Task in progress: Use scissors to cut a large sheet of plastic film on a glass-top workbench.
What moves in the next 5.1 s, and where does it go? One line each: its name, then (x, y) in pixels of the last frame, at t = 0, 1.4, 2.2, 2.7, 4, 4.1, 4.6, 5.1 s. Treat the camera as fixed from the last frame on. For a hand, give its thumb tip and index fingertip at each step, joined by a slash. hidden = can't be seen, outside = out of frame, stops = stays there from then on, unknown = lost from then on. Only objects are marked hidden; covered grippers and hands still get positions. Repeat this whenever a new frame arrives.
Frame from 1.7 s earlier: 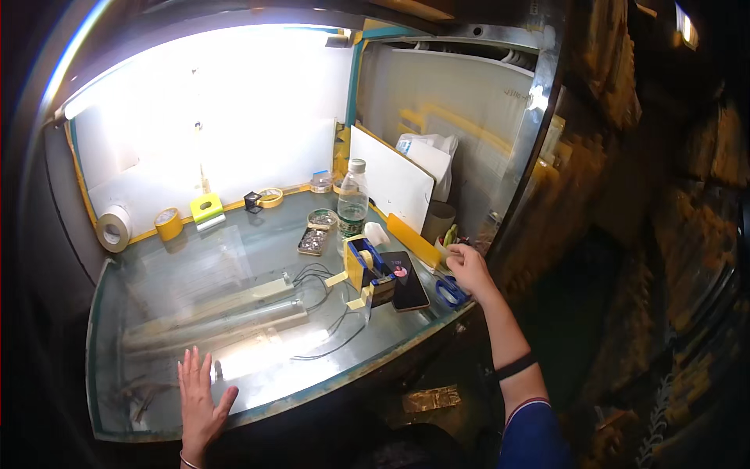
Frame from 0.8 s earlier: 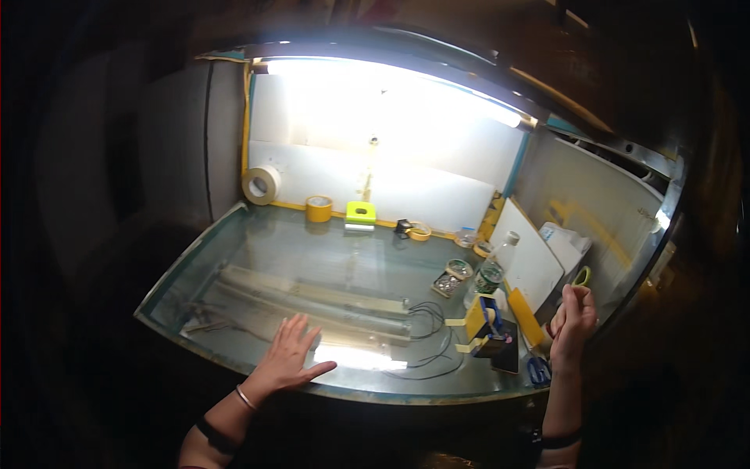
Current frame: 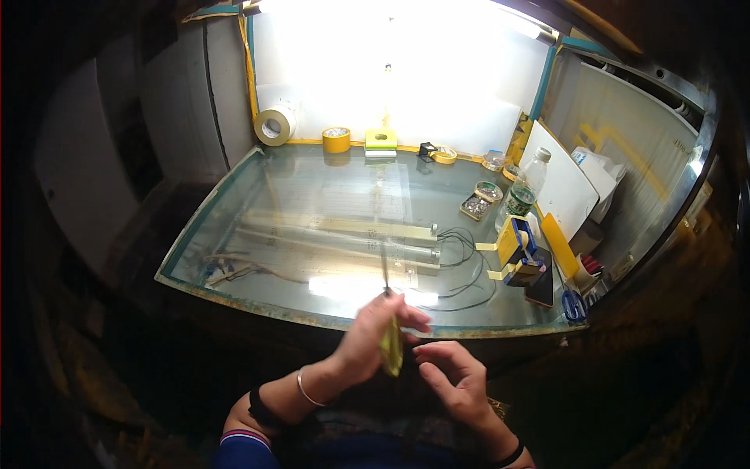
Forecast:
green-handled scissors: (389, 307) (486, 291) (442, 387) (444, 374) (447, 383) (446, 384) (478, 373) (480, 350)
large clear plastic film sheet: (328, 252) (367, 255) (375, 263) (386, 258) (380, 261) (379, 261) (368, 259) (318, 254)
left hand: (393, 295)/(406, 317) (360, 358)/(357, 331) (431, 347)/(438, 356) (448, 348)/(452, 356) (438, 356)/(440, 367) (438, 355)/(439, 365) (420, 356)/(425, 365) (325, 364)/(331, 373)
right hand: (419, 373)/(422, 350) (470, 299)/(465, 308) (432, 395)/(411, 396) (437, 376)/(417, 385) (440, 393)/(419, 401) (441, 395)/(422, 404) (472, 381)/(447, 390) (458, 359)/(445, 363)

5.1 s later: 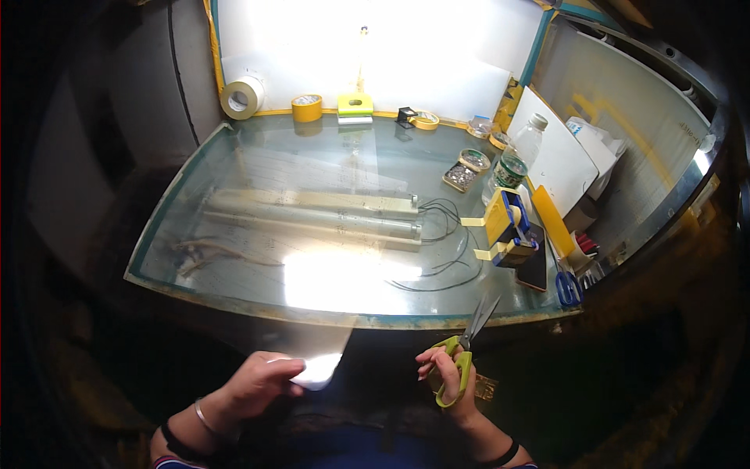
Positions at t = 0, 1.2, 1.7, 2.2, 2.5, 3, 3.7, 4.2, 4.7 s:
green-handled scissors: (465, 344) (442, 363) (421, 377) (415, 370) (415, 371) (412, 372) (452, 359) (474, 259) (469, 264)
large clear plastic film sheet: (275, 240) (280, 223) (301, 238) (314, 243) (316, 244) (316, 244) (312, 239) (303, 224) (299, 223)
left hand: (293, 366)/(301, 375) (350, 340)/(372, 319) (383, 403)/(375, 399) (405, 345)/(408, 354) (404, 353)/(407, 358) (405, 353)/(407, 358) (391, 387)/(401, 388) (240, 349)/(244, 304) (152, 281)/(169, 277)
right hand: (440, 355)/(426, 357) (421, 376)/(415, 376) (406, 391)/(396, 392) (404, 379)/(384, 379) (402, 381)/(387, 380) (403, 383)/(385, 382) (431, 370)/(423, 370) (460, 266)/(447, 275) (457, 271)/(449, 282)

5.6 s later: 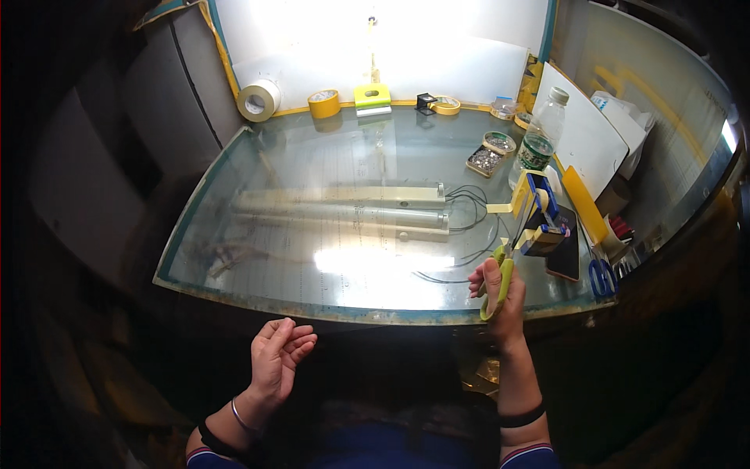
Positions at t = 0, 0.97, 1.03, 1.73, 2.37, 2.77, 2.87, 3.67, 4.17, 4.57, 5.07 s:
green-handled scissors: (507, 253) (450, 373) (452, 370) (449, 361) (450, 364) (451, 372) (453, 375) (442, 386) stops
large clear plastic film sheet: (340, 229) (317, 241) (319, 239) (332, 244) (333, 244) (336, 244) (336, 245) (327, 241) stops
left hand: (285, 321)/(292, 322) (425, 347)/(431, 343) (424, 342)/(431, 340) (442, 345)/(447, 349) (443, 348)/(448, 355) (434, 353)/(438, 360) (433, 355)/(435, 360) (408, 357)/(414, 362) (405, 358)/(411, 362) (404, 358)/(409, 361) (408, 367)/(411, 370)
right hand: (490, 262)/(481, 269) (437, 384)/(415, 384) (438, 379)/(414, 381) (436, 370)/(421, 379) (438, 372)/(418, 366) (445, 390)/(423, 394) (447, 393)/(426, 398) (425, 402)/(426, 413) stops

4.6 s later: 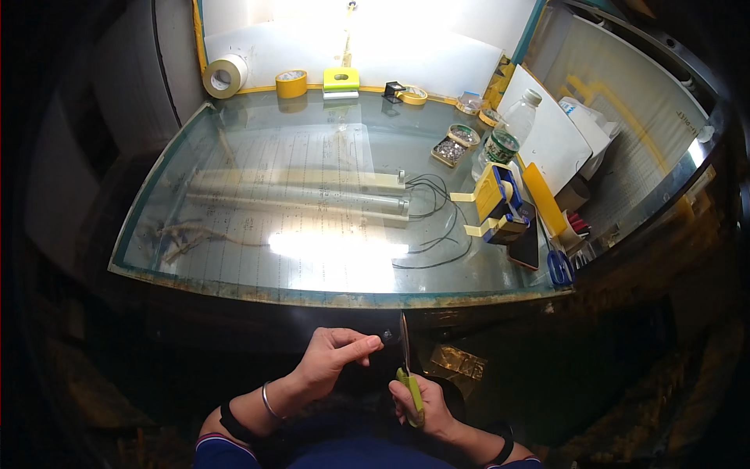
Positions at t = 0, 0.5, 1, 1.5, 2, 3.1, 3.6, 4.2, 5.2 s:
green-handled scissors: (408, 371) (411, 370) (460, 342) (463, 235) (459, 237) (462, 237) (462, 324) (411, 369) (412, 366)
large clear plastic film sheet: (291, 223) (294, 225) (309, 226) (313, 230) (293, 215) (305, 232) (297, 231) (290, 239) (294, 236)
left hand: (374, 343)/(378, 346) (379, 351)/(381, 355) (367, 343)/(373, 352) (181, 340)/(187, 354) (123, 296)/(117, 279) (368, 328)/(384, 334) (369, 317)/(382, 329) (378, 329)/(389, 337) (384, 335)/(397, 341)
right hand: (392, 385)/(395, 395) (394, 384)/(397, 396) (432, 356)/(427, 351) (446, 244)/(433, 255) (443, 247)/(433, 259) (441, 246)/(437, 254) (439, 338)/(429, 334) (399, 385)/(391, 391) (399, 382)/(392, 389)

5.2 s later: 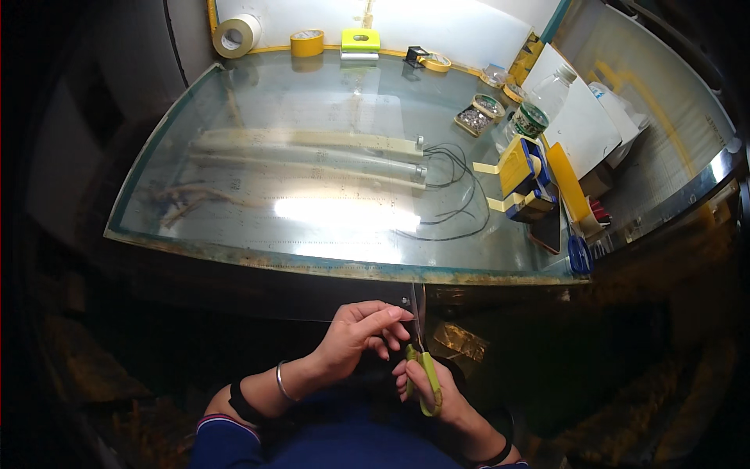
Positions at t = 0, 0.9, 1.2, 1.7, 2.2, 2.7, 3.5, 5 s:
green-handled scissors: (420, 347) (470, 298) (520, 301) (502, 293) (513, 302) (519, 305) (516, 305) (456, 321)
large clear plastic film sheet: (299, 197) (250, 201) (253, 198) (297, 207) (285, 136) (272, 115) (286, 125) (283, 205)
left hand: (393, 312)/(406, 319) (385, 326)/(400, 340) (308, 304)/(321, 306) (164, 277)/(168, 256) (134, 282)/(132, 259) (131, 287)/(126, 262) (128, 286)/(123, 261) (148, 304)/(156, 295)
right hand: (405, 363)/(396, 370) (425, 325)/(429, 320) (471, 314)/(486, 316) (457, 312)/(467, 309) (451, 320)/(473, 313) (457, 321)/(468, 317) (459, 317)/(471, 316) (423, 344)/(437, 337)

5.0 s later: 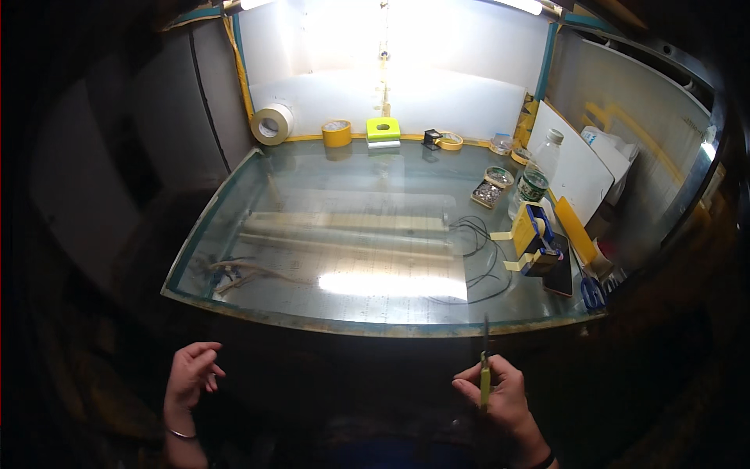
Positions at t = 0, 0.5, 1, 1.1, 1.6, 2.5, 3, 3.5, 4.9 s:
green-handled scissors: (485, 363) (519, 347) (451, 387) (473, 379) (482, 377) (488, 391) (461, 396) stops
large clear plastic film sheet: (340, 281) (350, 270) (354, 244) (358, 241) (363, 243) (367, 275) stops
left hand: (215, 355)/(221, 349) (221, 348)/(224, 332) (218, 339)/(200, 308) (266, 363)/(243, 319) (353, 362)/(337, 303) (424, 371)/(433, 379) (435, 355)/(445, 364) (436, 357)/(447, 363) (438, 364)/(445, 367)
right hand: (459, 384)/(471, 378) (481, 360)/(498, 355) (428, 401)/(440, 391) (439, 391)/(452, 384) (452, 387)/(461, 383) (473, 409)/(464, 406) (449, 409)/(440, 418) (447, 408)/(441, 418) (441, 410)/(451, 424)

